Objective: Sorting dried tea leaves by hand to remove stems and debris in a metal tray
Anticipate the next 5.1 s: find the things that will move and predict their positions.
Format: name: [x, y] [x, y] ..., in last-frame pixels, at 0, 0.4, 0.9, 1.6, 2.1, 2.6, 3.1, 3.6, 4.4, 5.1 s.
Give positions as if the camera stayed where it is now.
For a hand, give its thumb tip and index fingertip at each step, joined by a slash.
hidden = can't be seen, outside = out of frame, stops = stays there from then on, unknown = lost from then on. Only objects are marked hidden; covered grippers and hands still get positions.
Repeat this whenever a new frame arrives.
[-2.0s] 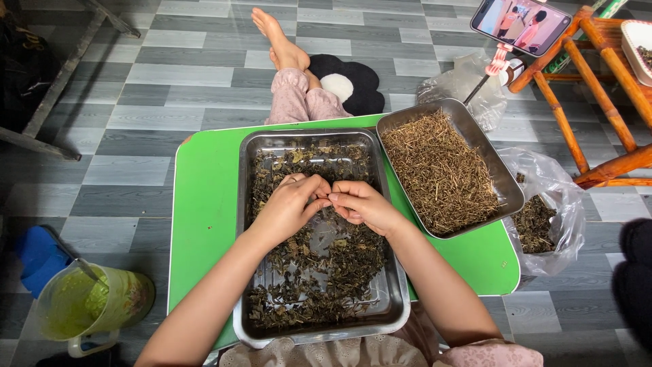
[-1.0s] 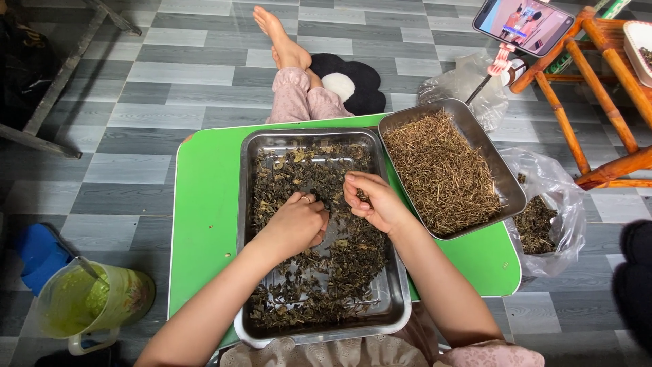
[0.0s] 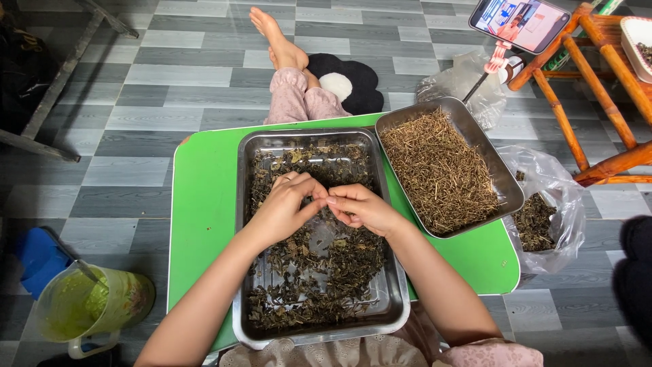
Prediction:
small bunch of dried tea stems: [355, 208] [359, 208] [356, 197] [349, 202] [347, 203] [356, 199] [366, 194] [365, 191] [361, 195] [356, 187]
left hand: [321, 204]/[322, 204] [315, 206]/[318, 204] [318, 207]/[313, 207] [318, 211]/[315, 208] [322, 213]/[315, 209] [320, 198]/[319, 199] [303, 176]/[305, 172] [312, 212]/[298, 179] [298, 196]/[308, 191] unknown
right hand: [327, 198]/[333, 215] [353, 202]/[348, 211] [346, 181]/[340, 198] [333, 190]/[332, 202] [332, 192]/[332, 203] [321, 196]/[325, 209] [356, 177]/[356, 193] [361, 177]/[356, 193] [349, 179]/[347, 193] [342, 171]/[341, 184]

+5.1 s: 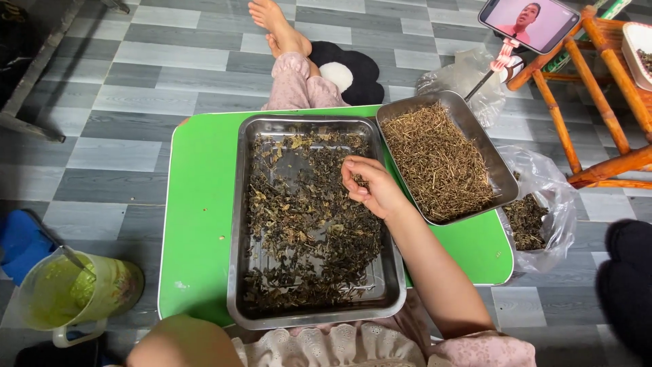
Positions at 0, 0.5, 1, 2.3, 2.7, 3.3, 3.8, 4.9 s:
right hand: [347, 163]/[345, 177] [347, 163]/[346, 176] [347, 163]/[346, 176] [470, 106]/[434, 117] [424, 139]/[423, 109] [341, 246]/[327, 230] [342, 205]/[331, 199] [337, 213]/[338, 212]

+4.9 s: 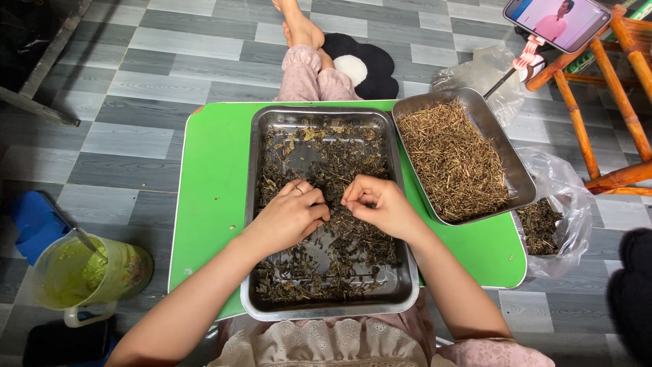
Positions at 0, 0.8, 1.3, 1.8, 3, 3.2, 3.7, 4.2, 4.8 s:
left hand: [320, 221]/[321, 218] [327, 215]/[324, 214] [320, 212]/[324, 210] [317, 239]/[315, 234] [325, 205]/[327, 206] [308, 196]/[322, 193] [310, 227]/[310, 226] [330, 215]/[324, 215] [333, 219]/[334, 216]
right hand: [350, 207]/[351, 206] [338, 213]/[332, 212] [378, 183]/[372, 183] [362, 181]/[367, 196] [347, 210]/[345, 219] [381, 188]/[375, 198] [369, 179]/[373, 192] [335, 218]/[338, 221] [336, 219]/[339, 224]

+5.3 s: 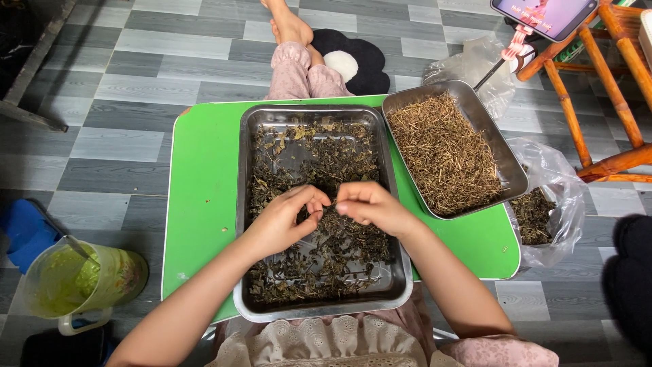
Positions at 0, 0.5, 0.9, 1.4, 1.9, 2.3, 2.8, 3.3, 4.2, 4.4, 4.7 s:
left hand: [319, 215]/[325, 210] [313, 200]/[318, 195] [311, 197]/[314, 195] [314, 199]/[313, 201] [312, 200]/[314, 201] [314, 204]/[312, 204] [314, 210]/[310, 210] [309, 204]/[307, 205] [311, 208]/[310, 204] [309, 205]/[313, 195] [320, 223]/[318, 214]
right hand: [340, 204]/[336, 209] [389, 181]/[388, 190] [374, 172]/[379, 182] [378, 167]/[384, 179] [395, 166]/[390, 176] [384, 173]/[382, 179] [378, 166]/[380, 186] [374, 165]/[378, 185] [363, 173]/[369, 188] [360, 175]/[367, 189] [357, 177]/[364, 191]

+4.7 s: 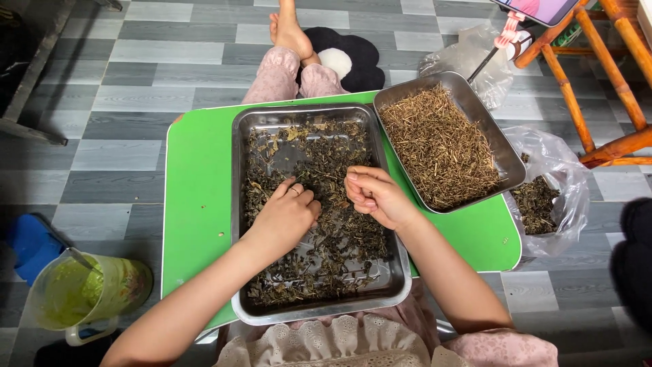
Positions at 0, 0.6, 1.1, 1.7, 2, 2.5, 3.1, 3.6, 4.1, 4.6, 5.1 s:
left hand: [314, 223]/[312, 213] [331, 213]/[326, 211] [330, 208]/[324, 208] [322, 211]/[318, 210] [320, 210]/[315, 209] [320, 211]/[315, 212] [315, 211]/[316, 210] [319, 225]/[322, 220] [318, 210]/[314, 208] [314, 194]/[316, 192] [317, 203]/[325, 185]
right hand: [348, 175]/[355, 188] [322, 214]/[325, 224] [331, 203]/[340, 222] [370, 178]/[363, 192] [357, 175]/[359, 190] [356, 174]/[358, 188] [355, 174]/[357, 188] [355, 174]/[356, 188] [350, 178]/[351, 192] [334, 193]/[333, 200] [327, 201]/[322, 194]

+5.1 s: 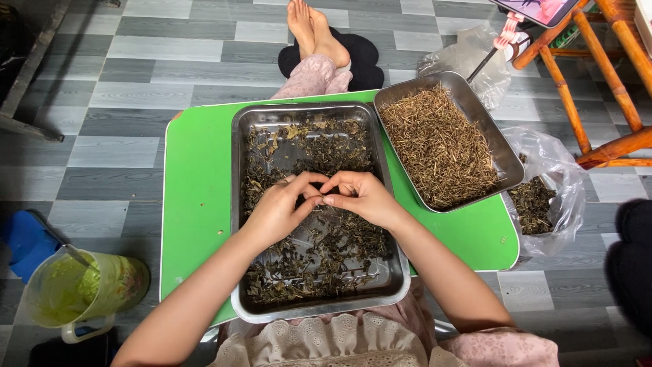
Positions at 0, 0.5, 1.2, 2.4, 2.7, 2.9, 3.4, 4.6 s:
left hand: [318, 201]/[326, 183] [316, 197]/[327, 180] [321, 202]/[332, 183] [321, 206]/[330, 181] [316, 197]/[324, 183] [320, 204]/[325, 201] [314, 215]/[308, 212] [318, 200]/[324, 192]
right hand: [327, 200]/[323, 192] [344, 186]/[339, 185] [329, 199]/[328, 196] [324, 203]/[323, 198] [355, 179]/[352, 177] [375, 173]/[370, 171] [355, 173]/[358, 182] [344, 191]/[339, 197]

